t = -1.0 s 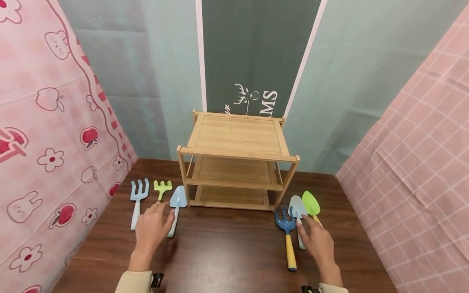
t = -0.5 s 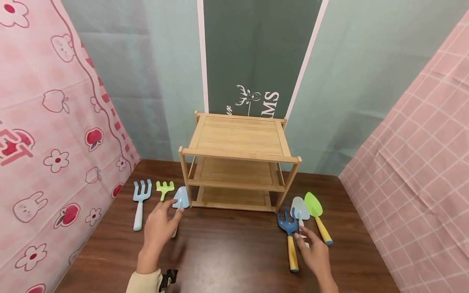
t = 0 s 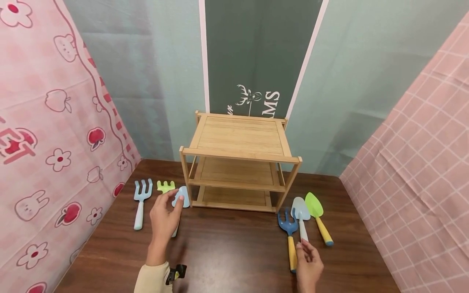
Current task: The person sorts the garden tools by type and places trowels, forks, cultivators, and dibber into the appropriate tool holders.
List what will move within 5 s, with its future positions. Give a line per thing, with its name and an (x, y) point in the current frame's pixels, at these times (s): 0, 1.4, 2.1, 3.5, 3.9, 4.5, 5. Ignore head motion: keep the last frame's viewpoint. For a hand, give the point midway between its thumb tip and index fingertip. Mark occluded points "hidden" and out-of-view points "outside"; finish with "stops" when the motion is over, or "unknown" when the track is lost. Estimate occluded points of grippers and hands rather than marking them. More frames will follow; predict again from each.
blue hand rake with yellow handle: (291, 238) (291, 238) (292, 239) (300, 234) (305, 230) (314, 218) (325, 206)
left hand: (182, 196) (182, 166) (185, 153) (190, 150) stops
right hand: (308, 244) (297, 251) (298, 252) (313, 246) (318, 246) (329, 234) (341, 223)

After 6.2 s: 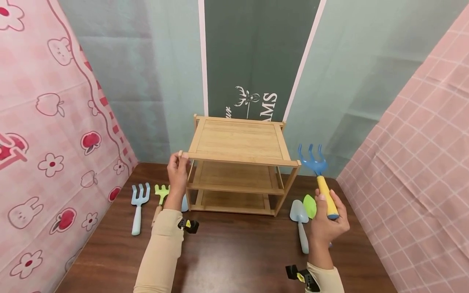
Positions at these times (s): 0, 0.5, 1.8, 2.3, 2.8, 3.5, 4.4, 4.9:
blue hand rake with yellow handle: (321, 180) (304, 163) (285, 143) (279, 141) (276, 141) stops
right hand: (333, 195) (319, 177) (297, 151) (286, 153) (284, 154) (284, 156) (288, 184) (287, 196)

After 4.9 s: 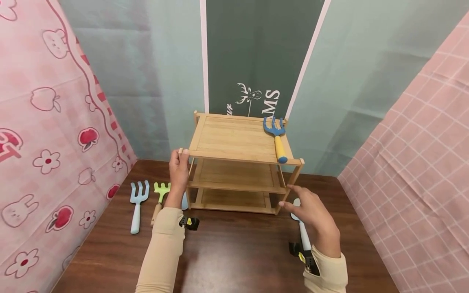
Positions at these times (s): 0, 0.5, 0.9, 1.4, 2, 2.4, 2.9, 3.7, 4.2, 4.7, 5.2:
right hand: (290, 195) (295, 209) (297, 220) (303, 228) (315, 229) (317, 232) (315, 238) (311, 242) (316, 243) (320, 238) (323, 239)

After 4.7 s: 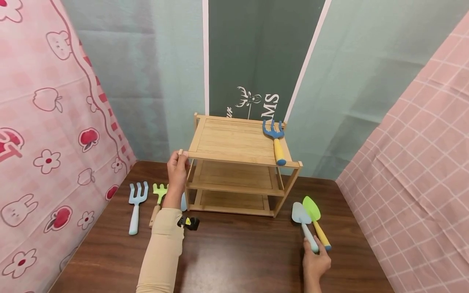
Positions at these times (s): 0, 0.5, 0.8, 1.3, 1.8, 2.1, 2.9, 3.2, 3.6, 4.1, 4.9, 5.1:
light blue trowel: (304, 225) (308, 226) (308, 228) (316, 225) (321, 216) (324, 210) (321, 208) (318, 212) (313, 214) (296, 205) (284, 191) (281, 187)
right hand: (318, 240) (321, 241) (324, 243) (332, 243) (338, 235) (343, 230) (342, 229) (339, 236) (333, 238) (314, 226) (298, 209) (295, 206)

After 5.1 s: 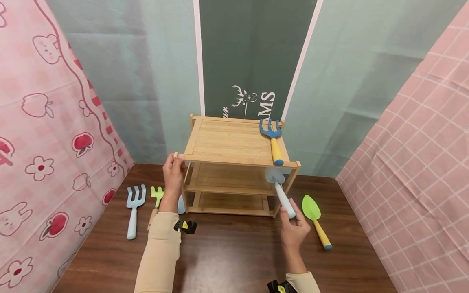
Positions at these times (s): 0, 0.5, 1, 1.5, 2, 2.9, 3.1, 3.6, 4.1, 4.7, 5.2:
light blue trowel: (279, 188) (274, 179) (271, 175) (267, 171) stops
right hand: (294, 207) (285, 196) (281, 189) (277, 183) (275, 182) (272, 190) (271, 191) (273, 191) (277, 196) (279, 214) (290, 224)

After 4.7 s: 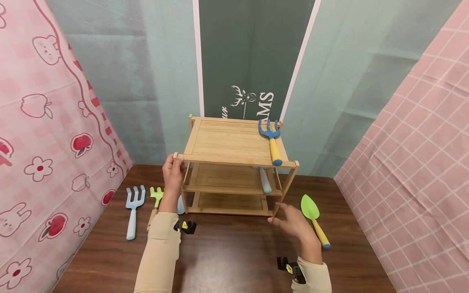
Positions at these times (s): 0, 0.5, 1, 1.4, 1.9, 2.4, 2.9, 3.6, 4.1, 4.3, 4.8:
right hand: (278, 214) (288, 223) (302, 229) (310, 234) (320, 237) (327, 235) (331, 232) (332, 236) (329, 239) (328, 239) (333, 239)

